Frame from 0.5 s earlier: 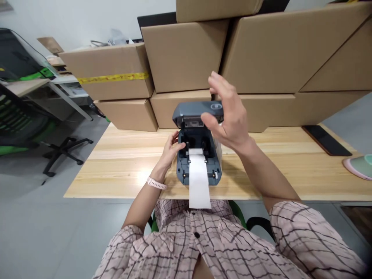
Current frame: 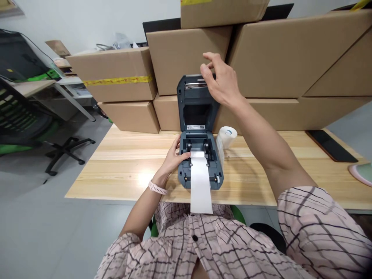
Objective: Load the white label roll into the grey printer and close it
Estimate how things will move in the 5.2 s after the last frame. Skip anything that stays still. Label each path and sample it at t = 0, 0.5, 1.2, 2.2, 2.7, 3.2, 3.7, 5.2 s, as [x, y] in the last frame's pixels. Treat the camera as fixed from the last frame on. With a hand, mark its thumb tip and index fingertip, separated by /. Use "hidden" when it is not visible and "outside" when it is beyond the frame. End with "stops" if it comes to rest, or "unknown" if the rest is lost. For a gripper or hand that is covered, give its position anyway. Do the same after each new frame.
small narrow white label roll: [198, 156] [197, 154] [250, 154] [244, 151] stops
large wide white label roll: [227, 137] [227, 137] [227, 137] [223, 137] [200, 145] [196, 149] stops
left hand: [192, 153]/[184, 134] [187, 154]/[175, 134] [186, 153]/[176, 135] [185, 153]/[175, 134] [185, 154]/[178, 135] [185, 155]/[179, 135] [185, 153]/[181, 135] [190, 188]/[196, 188]
right hand: [200, 66]/[202, 55] [202, 149]/[194, 152] [251, 160]/[240, 153] [225, 144]/[219, 132] [198, 155]/[194, 142] [193, 159]/[186, 148] [200, 194]/[190, 176] [233, 71]/[210, 76]

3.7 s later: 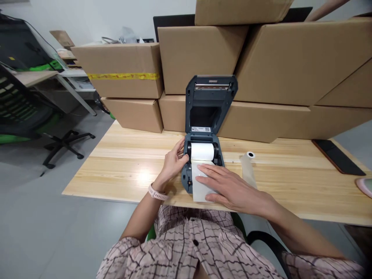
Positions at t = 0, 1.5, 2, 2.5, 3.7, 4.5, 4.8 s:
grey label printer: [205, 136] [206, 140] [208, 162] [206, 160] [206, 161] [210, 149] [205, 137]
large wide white label roll: [202, 152] [205, 154] [208, 201] stops
left hand: [189, 156]/[186, 137] [193, 193]/[200, 193] [178, 191]/[170, 173] [193, 176]/[178, 153] [184, 186]/[179, 167] [185, 146]/[181, 130] [192, 157]/[188, 137]
right hand: [204, 200]/[194, 180] [252, 73]/[223, 77] [224, 188]/[213, 170] [217, 195]/[209, 173] [213, 187]/[210, 169] [230, 132]/[243, 95] [222, 91]/[238, 62]

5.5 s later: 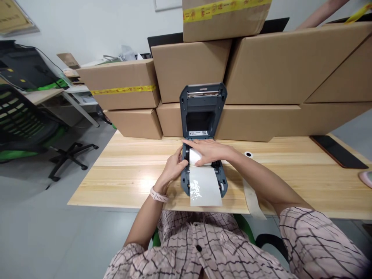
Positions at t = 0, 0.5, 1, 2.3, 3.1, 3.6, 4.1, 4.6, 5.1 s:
small narrow white label roll: [248, 156] [248, 156] [248, 156] [208, 157] [198, 160] stops
large wide white label roll: [199, 157] [201, 157] [254, 137] [232, 144] stops
left hand: [186, 162]/[187, 147] [186, 162]/[186, 145] [186, 163]/[188, 145] [186, 162]/[186, 145] [187, 162]/[186, 145] [192, 160]/[187, 146] [193, 159]/[187, 145] [188, 152]/[187, 145] [175, 145]/[178, 142]
right hand: [197, 164]/[182, 140] [200, 166]/[184, 140] [253, 146]/[251, 111] [210, 164]/[201, 154] [213, 221]/[198, 184] [219, 194]/[198, 185] [219, 192]/[198, 185] [220, 215]/[205, 186] [242, 82]/[214, 87]

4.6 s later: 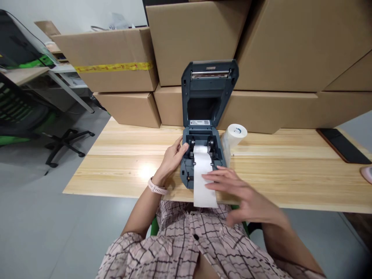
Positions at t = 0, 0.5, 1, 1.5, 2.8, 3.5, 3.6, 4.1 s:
grey label printer: [204, 129] [206, 133] [205, 155] [206, 156] [210, 153] [205, 129] stops
left hand: [188, 143]/[186, 135] [174, 135]/[177, 131] [191, 165]/[178, 146] [186, 188]/[178, 167] [178, 170]/[176, 161] [190, 151]/[181, 136] [192, 151]/[184, 133] [186, 153]/[184, 131]
right hand: [222, 211]/[207, 180] [262, 57]/[223, 65] [219, 173]/[209, 165] [220, 172]/[207, 166] [237, 186]/[233, 139] [208, 129]/[198, 120] [205, 139]/[196, 134] [202, 151]/[190, 150]

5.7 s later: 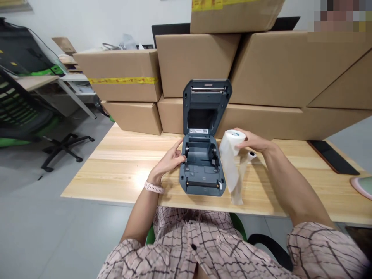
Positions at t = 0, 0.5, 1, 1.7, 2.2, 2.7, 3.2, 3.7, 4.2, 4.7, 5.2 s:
grey label printer: [202, 139] [204, 136] [204, 136] [203, 136] [204, 137] [203, 136] [203, 138] [205, 154] [203, 161] stops
large wide white label roll: [233, 143] [200, 151] [197, 154] [199, 152] [200, 152] [200, 152] [201, 153] [201, 153] [201, 153] [201, 153] [204, 198]
left hand: [187, 157]/[184, 138] [186, 158]/[184, 138] [186, 158]/[184, 138] [188, 157]/[183, 138] [189, 157]/[184, 139] [190, 157]/[184, 138] [189, 157]/[184, 138] [170, 139]/[170, 131] [190, 172]/[176, 151] [183, 178]/[176, 165] [201, 193]/[203, 216]
right hand: [235, 146]/[227, 135] [200, 160]/[196, 146] [195, 162]/[190, 150] [197, 214]/[190, 180] [198, 211]/[191, 181] [198, 212]/[190, 180] [240, 93]/[237, 80] [255, 133]/[223, 119] [220, 177]/[210, 167] [221, 177]/[208, 169] [222, 178]/[209, 170]

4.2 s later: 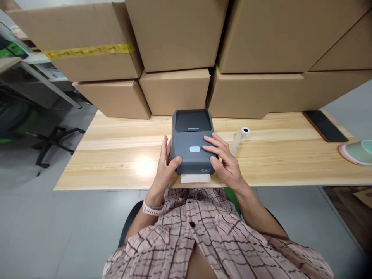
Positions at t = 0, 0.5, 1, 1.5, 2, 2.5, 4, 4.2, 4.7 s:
grey label printer: [193, 143] [193, 141] [193, 142] [193, 142] [194, 142] [195, 135] [194, 118] stops
large wide white label roll: [195, 178] [195, 178] [196, 179] [195, 181] [195, 181] [195, 181] [217, 124] [237, 108] [224, 119]
left hand: [180, 155]/[165, 135] [174, 162]/[166, 149] [193, 174]/[196, 194] [174, 177]/[181, 193] [178, 171]/[169, 150] [164, 147]/[167, 129] [176, 142]/[179, 121] stops
right hand: [211, 156]/[200, 148] [212, 156]/[198, 150] [212, 157]/[199, 151] [196, 162]/[194, 151] [211, 168]/[216, 142] [216, 154]/[223, 112] [219, 140]/[199, 97] [232, 115]/[234, 82] [236, 123]/[233, 103]

